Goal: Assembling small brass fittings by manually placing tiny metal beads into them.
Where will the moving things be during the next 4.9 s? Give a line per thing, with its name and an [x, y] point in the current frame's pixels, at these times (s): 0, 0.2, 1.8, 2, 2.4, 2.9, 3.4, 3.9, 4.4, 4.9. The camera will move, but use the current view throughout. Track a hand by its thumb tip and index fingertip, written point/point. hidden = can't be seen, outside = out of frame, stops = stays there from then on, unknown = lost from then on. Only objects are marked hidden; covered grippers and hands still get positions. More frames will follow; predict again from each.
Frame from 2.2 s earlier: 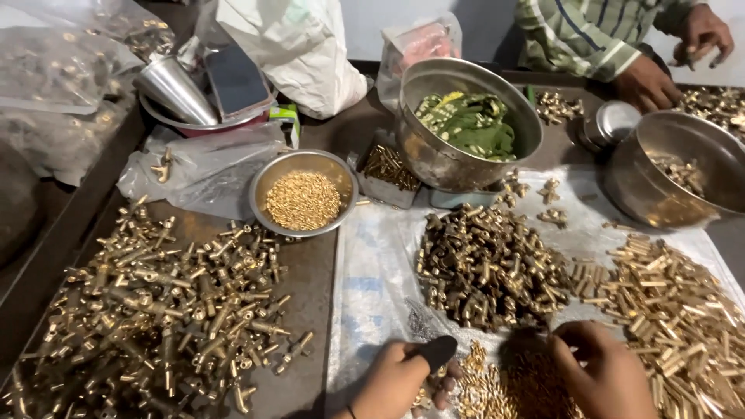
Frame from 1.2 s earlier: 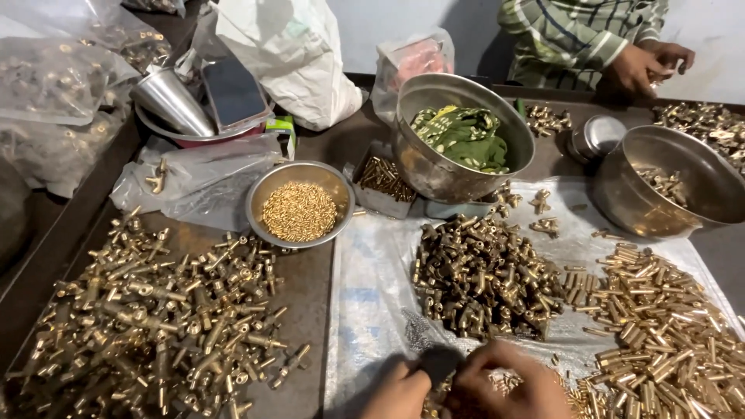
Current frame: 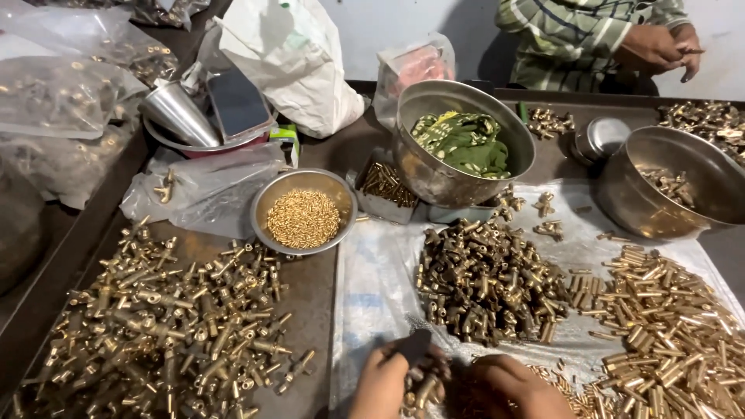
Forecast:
handful of brass fittings: [424, 386] [414, 365] [449, 387] [443, 385] hidden hidden hidden hidden hidden hidden
handful of brass fittings: hidden hidden hidden hidden hidden [205, 309] [501, 385] [472, 392] hidden hidden
left hand: [418, 346]/[436, 353] [402, 329]/[417, 329] [448, 393]/[458, 370] [452, 399]/[459, 374] [294, 339]/[305, 304] [197, 352]/[206, 305] [501, 415]/[514, 383] [472, 418]/[480, 395] [493, 413]/outside [460, 375]/[468, 391]
right hand: [482, 393]/[471, 366] [461, 373]/[455, 352] unknown

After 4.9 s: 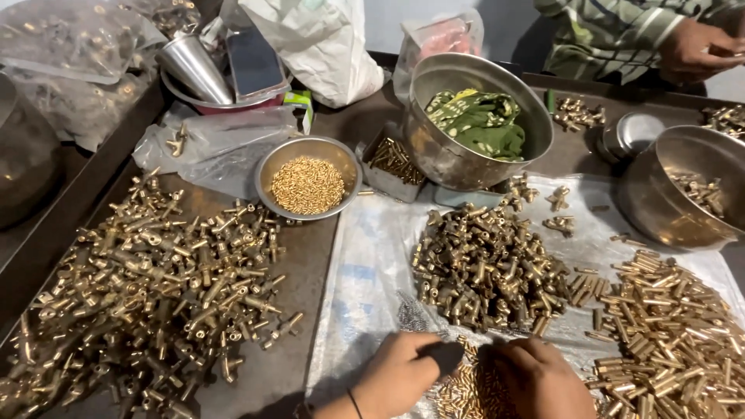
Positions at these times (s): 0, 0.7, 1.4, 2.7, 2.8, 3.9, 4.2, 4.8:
handful of brass fittings: hidden [434, 380] hidden [454, 363] [455, 357] [469, 385] [462, 383] [457, 382]
left hand: [445, 355]/[452, 371] [438, 335]/[449, 350] [458, 373]/[457, 386] [450, 395]/[457, 363] [447, 387]/[455, 362] [470, 412]/[484, 395] [468, 409]/[480, 393] [450, 405]/[468, 386]
right hand: [503, 366]/[495, 343] [457, 376]/[464, 366] [553, 307]/[549, 302] [478, 375]/[481, 342] [488, 371]/[486, 348] [536, 359]/[529, 345] [548, 350]/[547, 325] [498, 389]/[489, 377]

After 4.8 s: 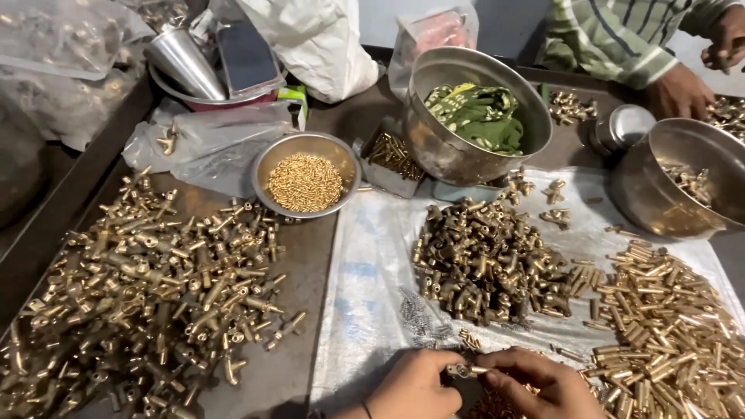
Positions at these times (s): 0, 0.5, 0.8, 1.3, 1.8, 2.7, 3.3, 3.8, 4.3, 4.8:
handful of brass fittings: [459, 371] [465, 376] [464, 381] [450, 377] [435, 371] [434, 380] [435, 369] [437, 360] [426, 336] [446, 353]
left hand: [453, 394]/[469, 375] [456, 398]/[476, 374] [469, 403]/[477, 393] [465, 357]/[480, 358] [445, 335]/[451, 355] [439, 347]/[453, 357] [458, 353]/[465, 381] [445, 330]/[461, 334] [433, 344]/[453, 319] [453, 370]/[460, 355]
right hand: [498, 377]/[489, 366] [503, 368]/[495, 345] [493, 373]/[487, 357] [526, 346]/[528, 312] [487, 353]/[479, 330] [457, 379]/[460, 365] [524, 315]/[533, 288] [486, 359]/[482, 332] [470, 365]/[471, 337] [491, 363]/[486, 346]

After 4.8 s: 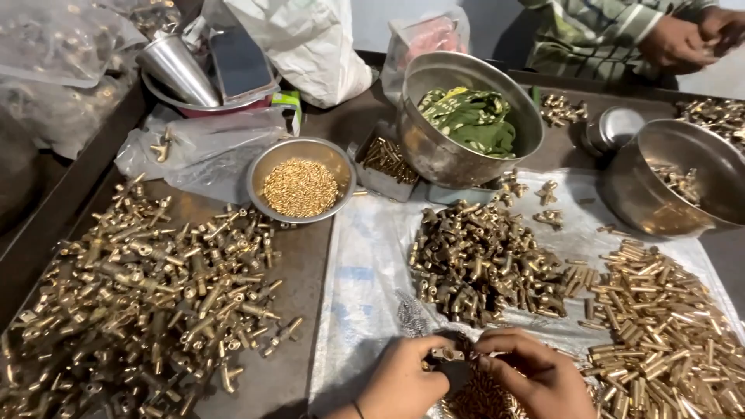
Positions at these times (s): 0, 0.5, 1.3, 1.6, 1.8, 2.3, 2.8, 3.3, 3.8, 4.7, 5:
handful of brass fittings: [445, 354] [451, 359] [448, 373] [447, 380] [443, 361] [455, 379] [460, 383] [458, 410] [431, 370] [426, 369] [428, 386]
left hand: [452, 372]/[458, 356] [454, 379]/[466, 363] [453, 389]/[464, 370] [453, 394]/[463, 369] [465, 377]/[467, 370] [458, 394]/[465, 381] [455, 402]/[468, 386] [477, 388]/[472, 403] [447, 339]/[453, 365] [438, 326]/[448, 361] [438, 340]/[453, 352]
right hand: [489, 363]/[484, 346] [490, 369]/[479, 349] [481, 378]/[479, 367] [483, 382]/[480, 368] [574, 361]/[569, 342] [499, 388]/[488, 369] [496, 368]/[489, 359] [487, 399]/[475, 380] [501, 366]/[486, 335] [485, 363]/[486, 352] [455, 377]/[463, 364]

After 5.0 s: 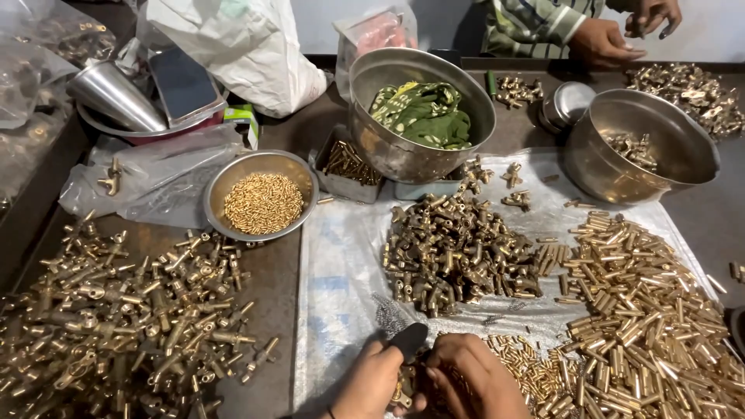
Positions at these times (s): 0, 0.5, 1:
left hand: [411, 339]/[428, 348] [418, 335]/[429, 356] [416, 353]/[425, 367]
right hand: [433, 372]/[439, 359] [436, 371]/[439, 359] [436, 389]/[444, 381]

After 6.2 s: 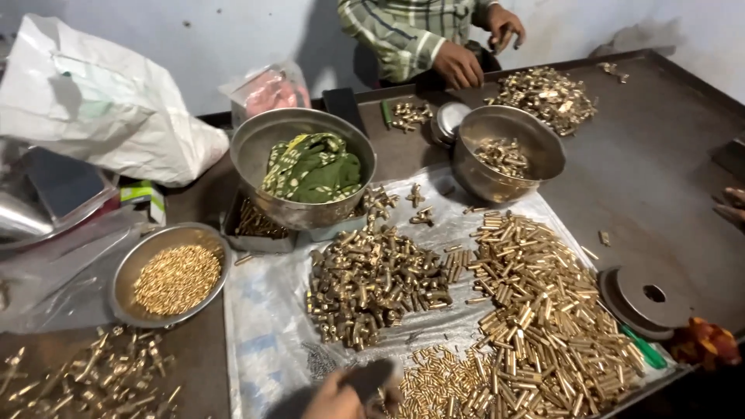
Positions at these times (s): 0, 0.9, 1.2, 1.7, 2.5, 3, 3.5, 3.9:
handful of brass fittings: [382, 403] [383, 407] [389, 415] [394, 412] [401, 404] [392, 409] [380, 403] [380, 397]
left hand: [377, 354]/[388, 376] [375, 362]/[396, 402] [380, 366]/[398, 396] [383, 378]/[394, 387] [399, 368]/[415, 387] [400, 361]/[429, 364] [383, 365]/[399, 395] [371, 359]/[396, 393]
right hand: [559, 413]/[554, 397] [423, 382]/[414, 365] [410, 405]/[408, 394] [408, 400]/[408, 388] [428, 375]/[421, 361] [413, 393]/[404, 390] [473, 320]/[470, 314] [459, 360]/[449, 343]

